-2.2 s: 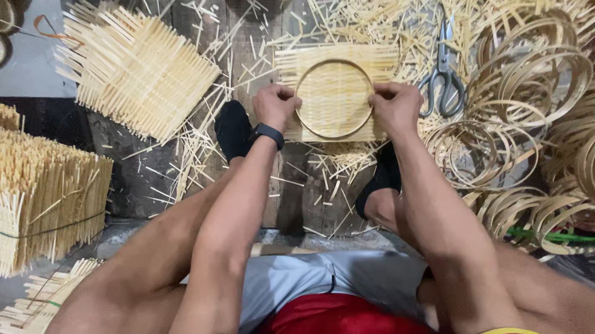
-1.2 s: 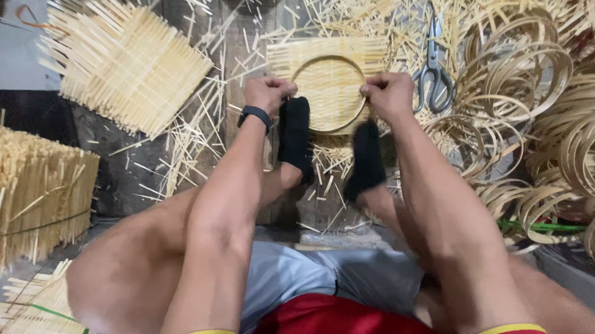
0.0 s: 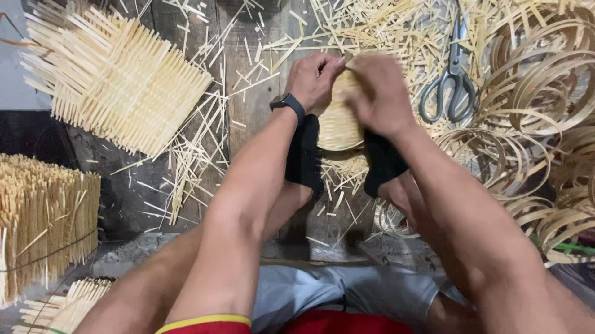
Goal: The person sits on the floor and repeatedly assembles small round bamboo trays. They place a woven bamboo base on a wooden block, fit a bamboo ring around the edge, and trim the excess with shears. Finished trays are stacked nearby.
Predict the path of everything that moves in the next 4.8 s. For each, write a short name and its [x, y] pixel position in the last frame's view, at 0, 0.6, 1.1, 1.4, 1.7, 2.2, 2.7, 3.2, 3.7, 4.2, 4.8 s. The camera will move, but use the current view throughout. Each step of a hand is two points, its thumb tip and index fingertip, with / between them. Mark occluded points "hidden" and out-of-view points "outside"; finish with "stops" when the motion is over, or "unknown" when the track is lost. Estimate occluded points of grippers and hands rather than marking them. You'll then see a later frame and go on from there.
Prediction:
woven bamboo base: [340, 109] [342, 108] [343, 107] [328, 104] [340, 102] [352, 98] [357, 97] [361, 102] [354, 105] [354, 103] [350, 102]
round wooden block with handle: hidden hidden [338, 105] [330, 104] [343, 102] [352, 102] [357, 98] [366, 107] [357, 111] [355, 108] [351, 104]
metal shears: [453, 72] [453, 72] [453, 72] [445, 88] [461, 109] [414, 102] [412, 97] [406, 91] [401, 90] [404, 94] [407, 95]
left hand: [340, 62]/[335, 65] [344, 83]/[335, 67] [324, 144]/[326, 128] [351, 116]/[311, 79] [355, 123]/[346, 74] [356, 130]/[347, 76] [372, 122]/[338, 74] [364, 132]/[365, 75] [344, 140]/[375, 97] [354, 139]/[358, 81] [362, 125]/[338, 74]
right hand: [337, 106]/[338, 79] [436, 20]/[418, 33] [436, 119]/[455, 103] [429, 117]/[438, 106] [426, 121]/[426, 134] [410, 118]/[429, 112] [409, 115]/[432, 99] [413, 108]/[431, 103] [407, 105]/[426, 97] [405, 107]/[426, 101] [405, 108]/[429, 106]

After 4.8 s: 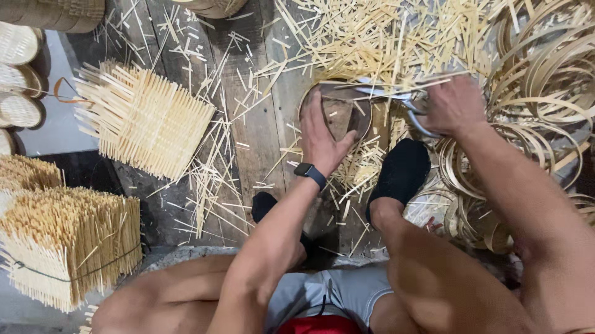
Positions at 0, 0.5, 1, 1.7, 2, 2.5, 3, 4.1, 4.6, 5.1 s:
bamboo ring: [336, 114] [340, 115] [334, 115] [338, 121] [335, 117] [330, 126] [351, 127] [352, 112] [346, 118] [325, 114]
round wooden block with handle: [337, 115] [340, 116] [334, 115] [340, 123] [333, 118] [328, 127] [350, 130] [351, 111] [357, 127] [402, 124]
metal shears: [403, 96] [404, 92] [400, 98] [405, 100] [445, 78] [449, 38] [453, 53] stops
left hand: [353, 133]/[317, 88] [343, 139]/[341, 90] [356, 137]/[345, 94] [338, 157]/[359, 117] [356, 136]/[317, 97] [308, 98]/[297, 91] [354, 93]/[350, 87] [337, 142]/[341, 140] [328, 125]/[326, 109] [283, 84]/[291, 88]
right hand: [411, 107]/[441, 102] [412, 108]/[440, 93] [406, 113]/[431, 90] [412, 109]/[426, 102] [430, 96]/[435, 102] [444, 65]/[456, 70] [377, 119]/[381, 122] [379, 133]/[379, 136] [356, 144]/[381, 109] [415, 133]/[408, 103]

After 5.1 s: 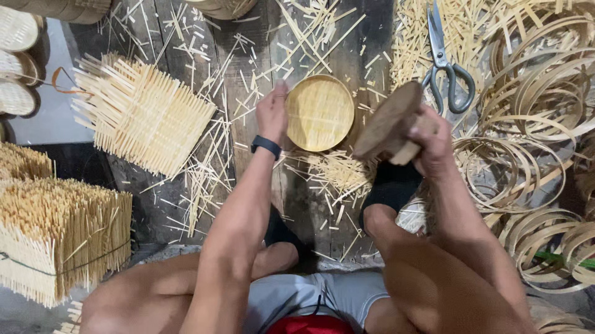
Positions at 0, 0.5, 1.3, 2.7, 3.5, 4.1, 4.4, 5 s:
woven bamboo base: [319, 113] [324, 83] outside outside stops
bamboo ring: [319, 113] [323, 83] outside hidden hidden outside stops
round wooden block with handle: [392, 125] [413, 126] [408, 121] [340, 113] hidden hidden hidden hidden
woven bamboo base: hidden hidden hidden [112, 115] [328, 117] [331, 112] [338, 121] [338, 121]
bamboo ring: hidden hidden hidden hidden hidden hidden [579, 84] outside
left hand: [280, 80]/[287, 86] [332, 127]/[341, 109] outside [147, 118]/[145, 105] [296, 129]/[274, 117] [291, 119]/[273, 106] [259, 107]/[233, 95] [331, 121]/[319, 93]
right hand: [405, 133]/[400, 105] [435, 127]/[433, 108] [428, 123]/[420, 104] [389, 129]/[380, 133] [366, 122]/[370, 113] [396, 109]/[414, 95] [567, 131]/[571, 117] outside

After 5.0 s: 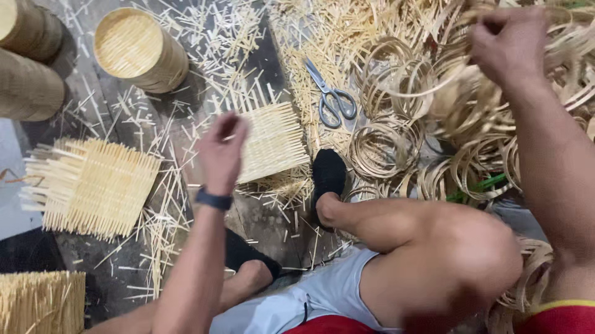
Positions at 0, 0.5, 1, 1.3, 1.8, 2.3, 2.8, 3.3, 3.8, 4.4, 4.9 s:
woven bamboo base: [265, 139] [265, 139] [265, 139] [265, 139] [265, 139] [265, 139] [265, 139] [264, 146] [266, 146] [271, 154] [269, 151]
bamboo ring: [428, 56] [309, 136] [304, 119] [252, 134] [261, 149] [263, 150] [267, 149] [268, 150] [266, 149] [271, 154] hidden
left hand: [245, 126]/[234, 113] [239, 111]/[261, 115] [202, 122]/[211, 140] [209, 134]/[210, 139] [231, 155]/[227, 151] [235, 156]/[230, 153] [238, 155]/[233, 153] [253, 125]/[251, 120] [256, 122]/[257, 121] [259, 124]/[256, 126] [266, 179]/[271, 166]
right hand: [480, 36]/[472, 34] [332, 83]/[343, 98] [297, 89]/[294, 113] [287, 123]/[289, 118] [288, 139]/[291, 133] [292, 136]/[294, 134] [294, 137]/[296, 134] [259, 186]/[248, 149] [260, 175]/[254, 158] [281, 104]/[277, 120] [355, 126]/[365, 130]

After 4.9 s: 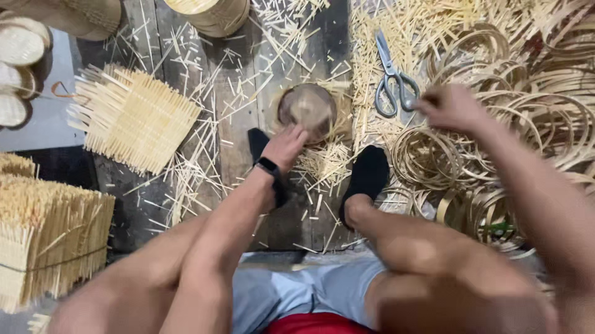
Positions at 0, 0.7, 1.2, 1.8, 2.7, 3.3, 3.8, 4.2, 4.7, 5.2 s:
round wooden block with handle: [308, 112] [308, 100] [305, 105] [314, 111] [311, 111] [310, 115] [304, 114] [306, 113] [302, 113] [309, 117]
metal shears: [390, 74] [374, 76] [350, 103] [362, 98] [358, 97] [355, 100] [353, 99] [356, 97] [352, 96] [347, 100]
woven bamboo base: [310, 112] [309, 88] [302, 94] [312, 97] [309, 97] [309, 101] [303, 101] [306, 100] [303, 101] hidden
left hand: [298, 142]/[307, 129] [322, 122]/[312, 79] [312, 125]/[295, 94] [318, 134]/[303, 96] [325, 130]/[287, 97] [311, 141]/[304, 92] [314, 137]/[298, 96] [302, 137]/[312, 98] [319, 134]/[307, 97] [308, 145]/[321, 110]
right hand: [413, 106]/[423, 114] [365, 113]/[372, 106] [347, 132]/[352, 139] [372, 111]/[386, 106] [366, 120]/[383, 110] [368, 118]/[381, 113] [370, 117]/[381, 113] [367, 116]/[380, 103] [359, 117]/[378, 104] [372, 120]/[377, 105]

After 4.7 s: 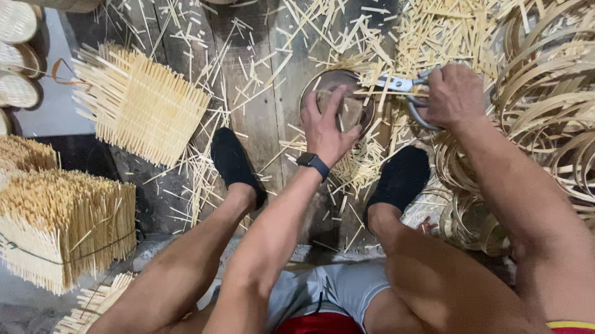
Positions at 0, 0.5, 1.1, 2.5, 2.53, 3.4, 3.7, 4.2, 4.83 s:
round wooden block with handle: [338, 106] [347, 108] [352, 111] [365, 113] [364, 113] [375, 125] [367, 124] [425, 110] [428, 115]
metal shears: [405, 86] [398, 88] [451, 50] [455, 53] stops
woven bamboo base: [339, 105] hidden hidden hidden hidden [363, 113] [357, 111] [315, 89] outside
bamboo ring: [338, 106] [346, 107] [352, 110] [364, 113] [363, 113] [366, 115] [361, 113] [315, 89] outside
left hand: [358, 131]/[345, 86] [343, 141]/[362, 100] [330, 83]/[323, 75] [332, 122]/[327, 119] [331, 122]/[326, 120] [350, 128]/[344, 109] [346, 106]/[347, 100] [292, 115]/[298, 113] [237, 15]/outside
right hand: [411, 102]/[440, 84] [428, 103]/[437, 82] [420, 97]/[432, 76] [396, 120]/[397, 124] [396, 121]/[396, 125] [359, 143]/[388, 112] [351, 145]/[381, 113] [437, 120]/[440, 91] [441, 124]/[444, 97]

